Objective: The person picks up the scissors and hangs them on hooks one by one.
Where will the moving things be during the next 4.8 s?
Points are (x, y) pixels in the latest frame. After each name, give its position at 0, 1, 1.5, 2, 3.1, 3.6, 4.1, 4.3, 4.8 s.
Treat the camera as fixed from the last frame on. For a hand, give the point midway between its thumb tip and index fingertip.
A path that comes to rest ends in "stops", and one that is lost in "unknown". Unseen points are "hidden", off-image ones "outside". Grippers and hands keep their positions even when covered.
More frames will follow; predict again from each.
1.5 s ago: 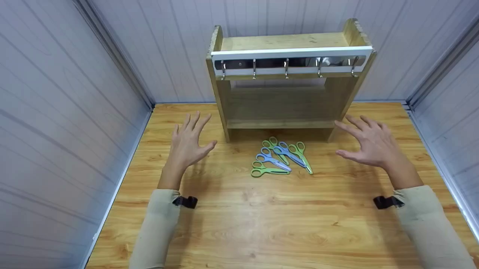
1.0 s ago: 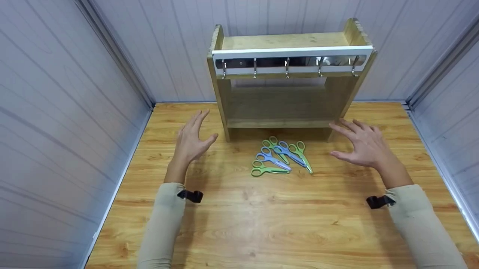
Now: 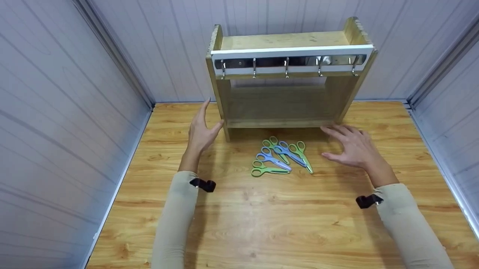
right hand: (320, 140) (312, 148) (308, 152) (304, 157) (304, 160) (306, 159) (306, 158) (307, 158) (311, 159)

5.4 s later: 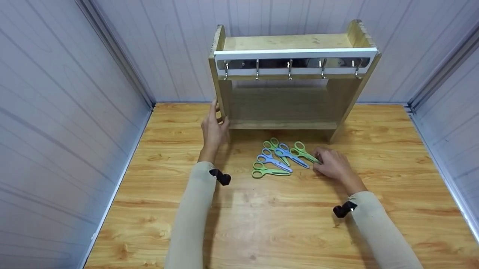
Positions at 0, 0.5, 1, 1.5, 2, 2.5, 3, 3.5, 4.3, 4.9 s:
green scissors: (304, 154) (305, 152) (306, 149) (306, 146) (306, 144) (307, 140) (311, 136) (317, 128) (325, 118) (334, 110)
right hand: (313, 160) (314, 159) (315, 156) (315, 152) (316, 151) (317, 147) (321, 143) (327, 136) (336, 127) (345, 119)

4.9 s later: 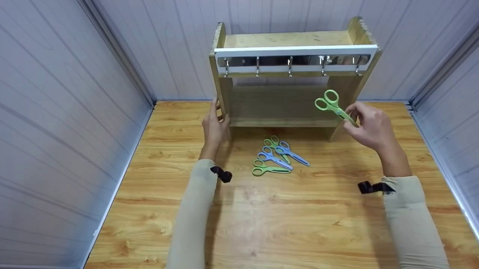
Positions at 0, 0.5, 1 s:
green scissors: (335, 108) (341, 98) (348, 91)
right hand: (345, 116) (350, 107) (358, 102)

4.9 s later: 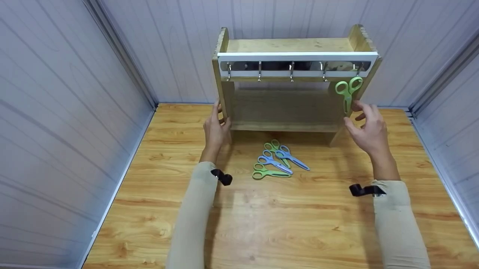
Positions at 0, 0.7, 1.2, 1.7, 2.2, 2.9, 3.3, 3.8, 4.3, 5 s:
right hand: (347, 110) (345, 116) (340, 122) (332, 126) (322, 130) (311, 136) (307, 139) (300, 145) (297, 149) (294, 155)

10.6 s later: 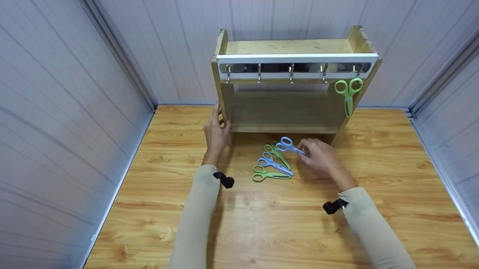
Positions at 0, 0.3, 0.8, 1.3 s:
blue scissors: (291, 148) (292, 145) (296, 137) (300, 131)
right hand: (297, 151) (298, 148) (300, 142) (305, 137)

